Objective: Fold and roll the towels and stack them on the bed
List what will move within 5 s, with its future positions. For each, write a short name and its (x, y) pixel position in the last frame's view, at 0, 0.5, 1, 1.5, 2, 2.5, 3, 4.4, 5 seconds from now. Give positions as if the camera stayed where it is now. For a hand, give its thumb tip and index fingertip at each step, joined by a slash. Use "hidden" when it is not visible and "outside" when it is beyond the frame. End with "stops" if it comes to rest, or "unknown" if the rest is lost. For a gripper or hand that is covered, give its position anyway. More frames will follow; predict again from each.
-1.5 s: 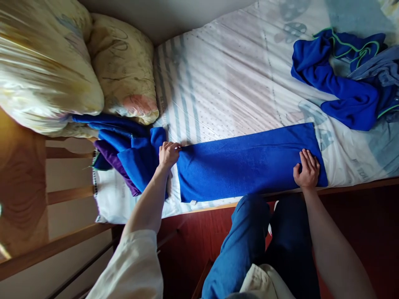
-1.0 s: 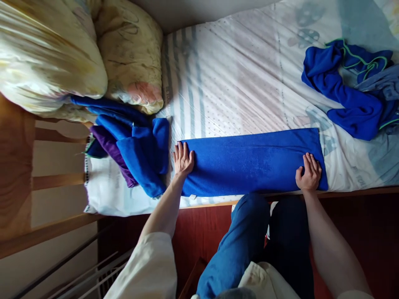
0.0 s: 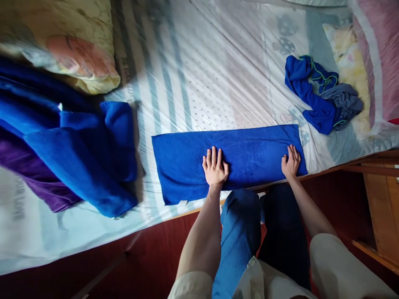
left hand: (224, 162)/(220, 148) (224, 161)/(220, 148) (225, 162)/(220, 147) (226, 162)/(221, 148) (227, 162)/(220, 148) (224, 161)/(219, 148) (206, 172)/(200, 158) (191, 200)/(192, 188) (231, 147)/(232, 141)
right hand: (285, 155)/(286, 144) (224, 149)/(224, 137) (264, 139)/(266, 127) (289, 130)/(295, 120) (293, 161)/(293, 150) (269, 157)/(274, 146) (271, 157)/(274, 146) (250, 193)/(246, 190) (247, 186)/(246, 186)

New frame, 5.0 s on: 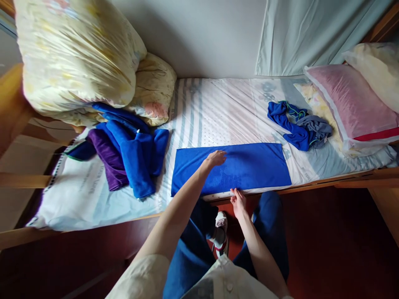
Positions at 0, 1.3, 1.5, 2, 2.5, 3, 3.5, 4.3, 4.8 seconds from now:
blue towel: (232, 167) (236, 168) (244, 169) (245, 189) (243, 233) (236, 227) (230, 155) (228, 158) (230, 162)
left hand: (224, 157)/(227, 154) (229, 127)/(230, 124) (217, 120)/(217, 119) (176, 163)/(173, 141) (100, 247)/(130, 185) (97, 234)/(134, 189) (177, 129)/(178, 126) (207, 184)/(206, 182) (207, 191)/(204, 190)
right hand: (233, 187)/(234, 189) (258, 191)/(255, 196) (280, 183)/(274, 184) (321, 176)/(314, 158) (349, 207)/(337, 178) (340, 200)/(326, 175) (276, 123)/(279, 120) (251, 176)/(257, 178) unknown

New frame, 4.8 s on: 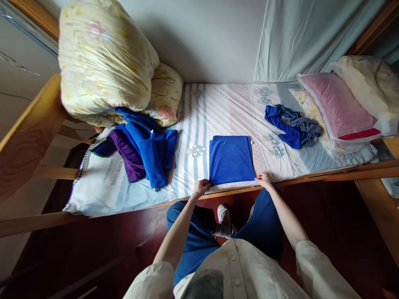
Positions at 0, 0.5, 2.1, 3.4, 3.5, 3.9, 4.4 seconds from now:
left hand: (211, 184)/(209, 183) (205, 173)/(208, 175) unknown

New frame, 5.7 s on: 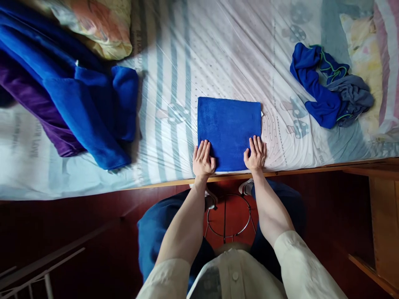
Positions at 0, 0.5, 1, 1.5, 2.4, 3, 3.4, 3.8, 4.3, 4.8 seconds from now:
left hand: (211, 156)/(209, 140) (211, 154)/(209, 139) (205, 170)/(211, 158) (202, 164)/(213, 156) (199, 151)/(198, 153) (199, 151)/(200, 150) (199, 151)/(199, 152) (197, 154)/(197, 153) (197, 154)/(197, 154) (205, 163)/(209, 155)
right hand: (247, 149)/(248, 136) (247, 148)/(248, 135) (257, 170)/(251, 159) (254, 163)/(245, 159) (252, 154)/(255, 152) (252, 148)/(257, 152) (252, 150)/(260, 155) (253, 151)/(258, 152) (255, 150)/(258, 149) (252, 162)/(249, 153)

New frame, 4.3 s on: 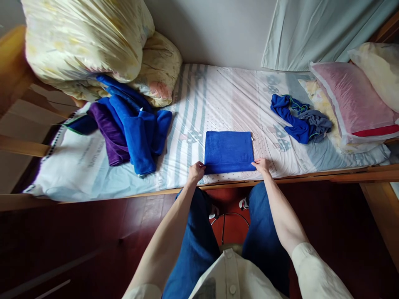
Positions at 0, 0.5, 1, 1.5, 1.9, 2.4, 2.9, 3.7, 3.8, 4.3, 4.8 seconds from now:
left hand: (204, 167)/(204, 166) (210, 173)/(213, 167) (206, 168)/(213, 163) (207, 163)/(209, 160) (206, 163)/(207, 163) (205, 167)/(204, 167) (204, 165)/(203, 165) (202, 167)/(202, 166) (202, 167)/(202, 167) (206, 168)/(207, 166) (206, 174)/(214, 166)
right hand: (250, 163)/(252, 162) (248, 173)/(245, 165) (250, 165)/(245, 163) (249, 161)/(248, 158) (250, 161)/(250, 160) (250, 163)/(252, 165) (248, 162)/(250, 164) (248, 163)/(250, 162) (249, 164)/(250, 162) (251, 163)/(250, 161) (249, 172)/(244, 165)

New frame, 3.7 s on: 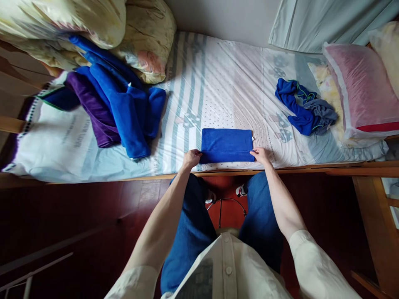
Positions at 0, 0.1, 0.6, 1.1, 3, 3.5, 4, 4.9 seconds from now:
left hand: (200, 154)/(200, 153) (200, 154)/(199, 154) (204, 155)/(205, 154) (204, 161)/(212, 153) (200, 154)/(201, 154) (199, 155)/(198, 154) (208, 157)/(207, 151) (202, 154)/(206, 149)
right hand: (247, 152)/(249, 152) (248, 153)/(249, 151) (251, 153)/(249, 150) (248, 161)/(243, 154) (247, 154)/(251, 153) (249, 154)/(253, 154) (248, 158)/(247, 151) (251, 154)/(246, 147)

